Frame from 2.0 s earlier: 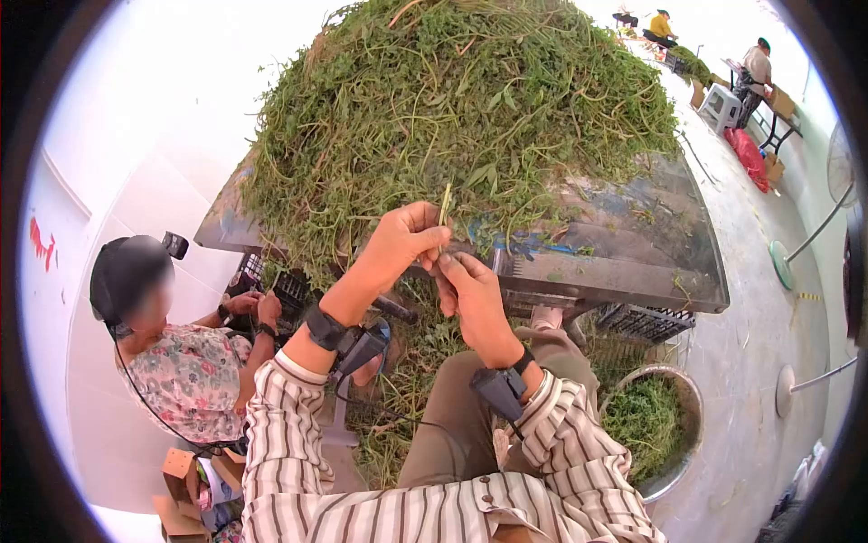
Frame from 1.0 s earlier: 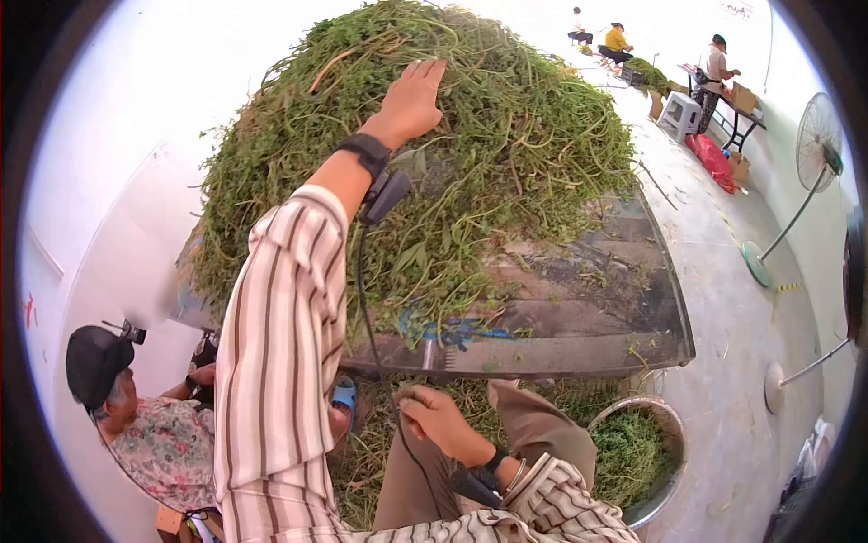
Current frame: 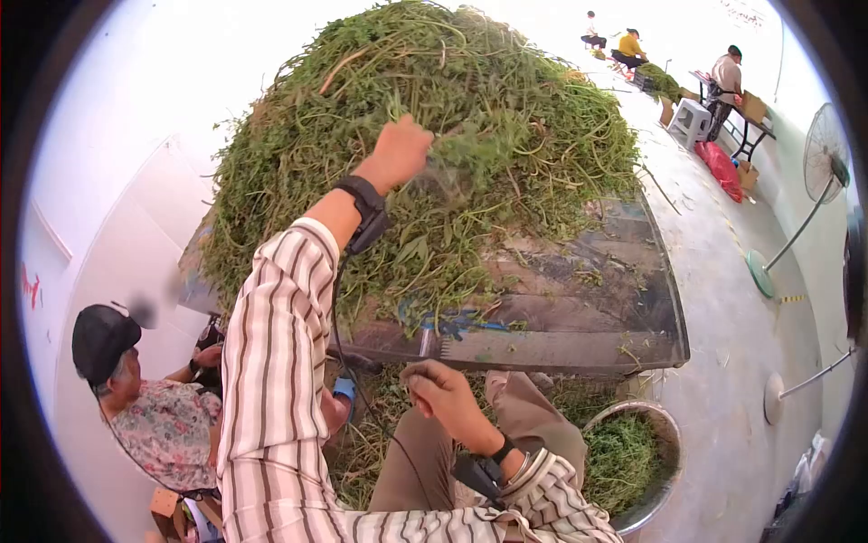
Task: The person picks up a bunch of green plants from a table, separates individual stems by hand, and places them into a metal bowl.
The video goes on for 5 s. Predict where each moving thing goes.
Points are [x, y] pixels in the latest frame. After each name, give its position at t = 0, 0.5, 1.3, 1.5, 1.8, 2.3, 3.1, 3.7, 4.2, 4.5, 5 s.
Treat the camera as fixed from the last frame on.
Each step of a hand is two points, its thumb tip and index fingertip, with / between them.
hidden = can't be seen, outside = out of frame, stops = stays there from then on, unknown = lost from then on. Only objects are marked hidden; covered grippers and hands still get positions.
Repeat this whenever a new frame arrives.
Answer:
clump of leafy green plants: [454, 147] [405, 230] [360, 316] stops
wilted sprig with dry brown end: hidden hidden hidden hidden hidden [346, 278] [257, 255] [253, 333] hidden hidden hidden
left hand: [412, 149]/[418, 144] [371, 230]/[380, 222] [317, 308]/[350, 279] [315, 289]/[334, 270] [313, 238]/[321, 219] [342, 283]/[349, 276] [244, 248]/[255, 241] [241, 332]/[251, 324] [279, 331]/[291, 324] [323, 232]/[333, 219] [266, 270]/[275, 246]
right hand: [414, 377]/[404, 377] [391, 370]/[381, 369] [361, 375]/[352, 374] [353, 376]/[345, 377] [346, 382]/[339, 381] [349, 382]/[342, 383] [343, 384]/[336, 386] [338, 387]/[331, 390] [338, 392]/[335, 391] stops

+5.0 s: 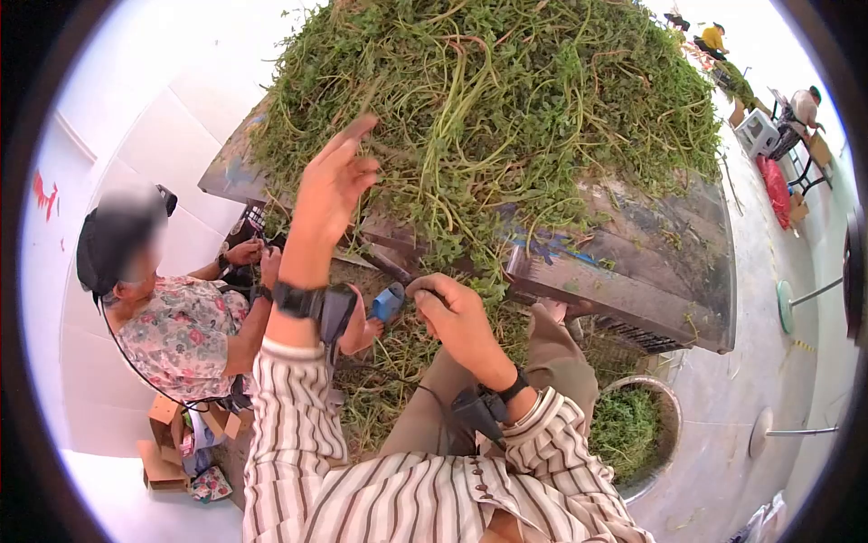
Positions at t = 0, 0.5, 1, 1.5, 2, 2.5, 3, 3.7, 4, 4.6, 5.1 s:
clump of leafy green plants: [454, 214] [454, 214] [454, 214] [484, 211] [512, 208] [515, 205] [515, 205] hidden hidden hidden hidden
thin stem with hooked brown tip: hidden hidden hidden hidden hidden [450, 176] [432, 160] [419, 253] [439, 272] [440, 279] [429, 287]
left hand: [356, 144]/[369, 122] [311, 302]/[320, 295] [403, 244]/[412, 222] [478, 226]/[483, 194] [473, 194]/[486, 193] [443, 198]/[444, 183] [426, 180]/[424, 164] [408, 272]/[406, 253] [416, 297]/[417, 272] [409, 308]/[404, 305] [372, 344]/[369, 340]
right hand: [421, 297]/[413, 297] [411, 298]/[404, 298] [424, 287]/[416, 284] [478, 256]/[482, 231] [500, 253]/[507, 225] [492, 253]/[481, 239] [486, 254]/[471, 245] [461, 256]/[449, 251] [457, 257]/[442, 261] [456, 256]/[446, 274] [460, 251]/[450, 267]

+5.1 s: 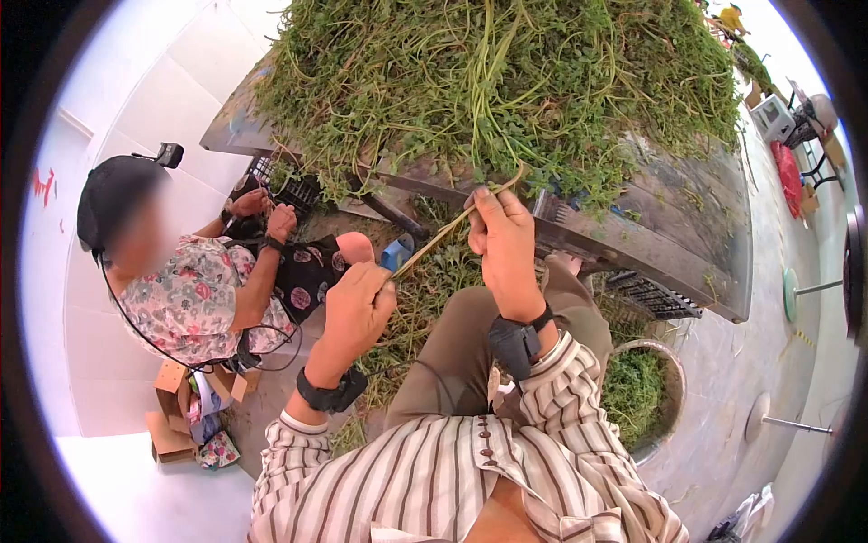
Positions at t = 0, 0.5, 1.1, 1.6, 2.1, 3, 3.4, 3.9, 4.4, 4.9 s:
thin stem with hooked brown tip: [454, 225] [427, 232] [449, 229] [463, 238] [516, 198] [531, 193] [520, 197] [516, 185] [500, 172] [479, 177]
branched plant with arched reddish stem: outside outside outside outside outside outside outside outside [437, 10] [437, 11]
long forked light green stem: hidden hidden hidden hidden hidden hidden [445, 40] [426, 94] [418, 105] [455, 118]
left hand: [390, 287]/[387, 283] [353, 252]/[363, 268] [377, 266]/[376, 267] [393, 310]/[386, 309] [382, 289]/[385, 267] [490, 36]/[474, 41] [452, 45]/[450, 50] [435, 118]/[436, 122] [428, 132]/[433, 135] [431, 90]/[458, 99]
right hand: [488, 188]/[478, 204] [449, 209]/[441, 225] [468, 203]/[457, 220] [481, 198]/[470, 216] [548, 175]/[528, 182] [551, 176]/[528, 188] [545, 174]/[523, 185] [535, 166]/[514, 173] [492, 174]/[480, 170] [467, 180]/[477, 195]

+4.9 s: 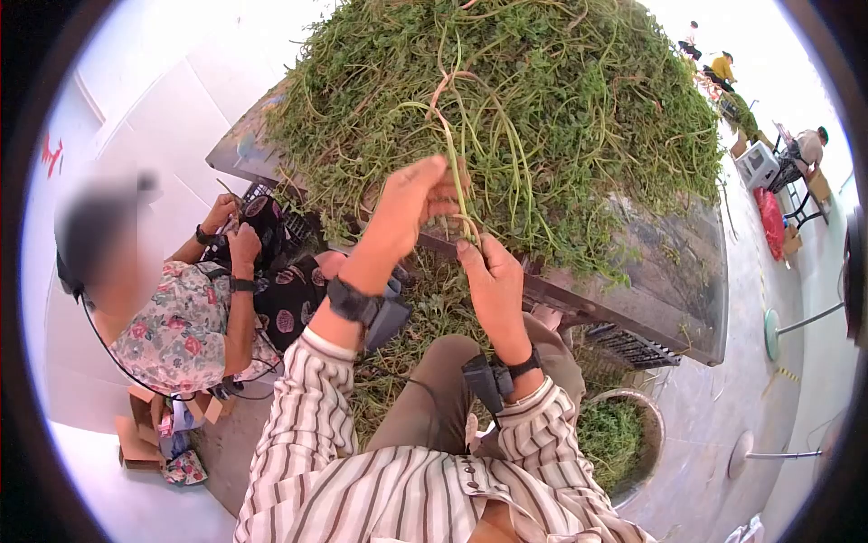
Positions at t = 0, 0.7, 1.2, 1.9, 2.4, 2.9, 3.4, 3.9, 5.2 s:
thin stem with hooked brown tip: [475, 242] [475, 261] [497, 250] [492, 243] [437, 251] [471, 239] [416, 260] [443, 253] [464, 250]
branched plant with arched reddish stem: [452, 76] [439, 78] [447, 97] stops
long forked light green stem: [457, 183] [450, 209] [490, 196] [366, 220] [346, 224] [297, 223] [419, 253] [438, 259] [458, 259]
left hand: [438, 155]/[461, 164] [410, 104]/[424, 104] [412, 176]/[419, 173] [296, 182]/[316, 180] [291, 191]/[309, 188] [294, 225]/[315, 237] [414, 301]/[414, 302] [402, 304]/[408, 296] [415, 313]/[410, 308]
right hand: [464, 245]/[472, 258] [470, 263]/[484, 281] [486, 257]/[481, 268] [481, 247]/[463, 247] [441, 261]/[438, 243] [464, 248]/[459, 256] [414, 277]/[405, 276] [431, 262]/[425, 275] [452, 256]/[438, 266]

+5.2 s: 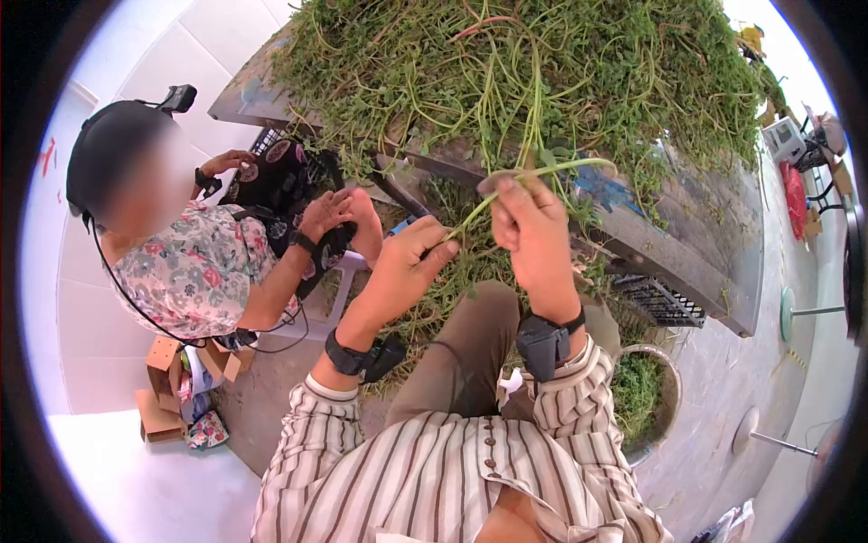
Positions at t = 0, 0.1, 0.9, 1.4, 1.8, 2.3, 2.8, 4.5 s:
thin stem with hooked brown tip: [519, 174] [517, 173] [585, 175] [566, 177] [562, 180] [586, 181] [578, 184] [578, 198]
long forked light green stem: [509, 186] [507, 177] [537, 186] [529, 189] [527, 191] [545, 183] [548, 188] [578, 193]
handful of leafy green tips: hidden hidden [363, 244] [430, 254] [424, 247] [399, 248] [449, 243] [747, 377]
left hand: [457, 247]/[450, 241] [460, 247]/[452, 240] [359, 219]/[367, 221] [450, 245]/[454, 223] [440, 232]/[441, 220] [391, 216]/[397, 224] [475, 238]/[481, 234] [689, 384]/[717, 341]
right hand: [505, 180]/[489, 192] [498, 181]/[484, 193] [574, 170]/[547, 180] [551, 174]/[527, 184] [547, 176]/[523, 185] [577, 169]/[555, 178] [570, 172]/[545, 183] [557, 197]/[545, 196]

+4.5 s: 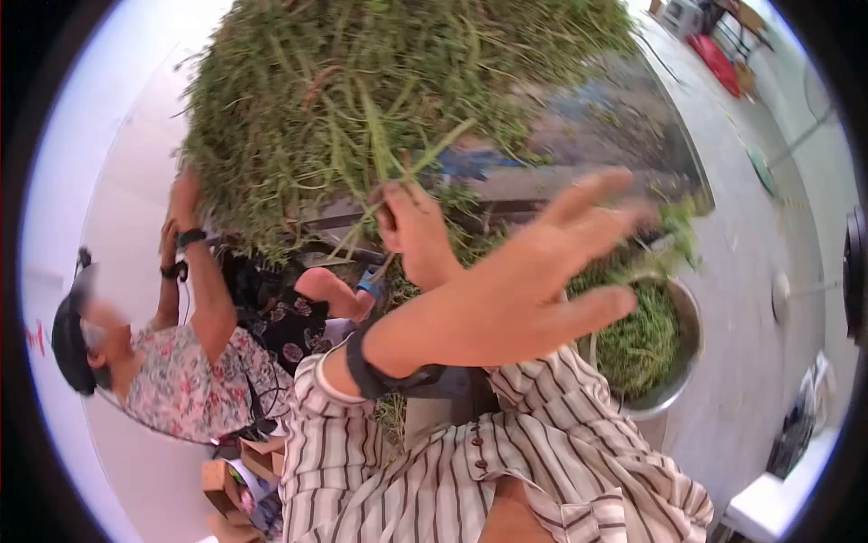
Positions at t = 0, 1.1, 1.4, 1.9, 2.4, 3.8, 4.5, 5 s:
thin stem with hooked brown tip: [407, 183] [412, 172] [412, 169] [395, 172] [374, 184] [395, 172] [412, 157] [410, 159]
long forked light green stem: [404, 179] [395, 184] [397, 180] [397, 171] [380, 179] [393, 176] [401, 163] [400, 167]
green stem with pale pink root: hidden [309, 93] [287, 90] [239, 147] [355, 194] [359, 181] [383, 151] [376, 163]
left hand: [568, 291]/[588, 227] [319, 92]/[325, 87] [290, 88]/[298, 77] [243, 179]/[260, 171] [343, 234]/[356, 222] [308, 265]/[309, 264] [298, 247]/[305, 251] [354, 239]/[350, 236]
right hand: [386, 193]/[378, 198] [398, 173]/[381, 191] [398, 169]/[381, 191] [383, 172]/[368, 182] [355, 187]/[345, 190] [371, 167]/[366, 184] [421, 133]/[408, 155] [410, 143]/[401, 165]

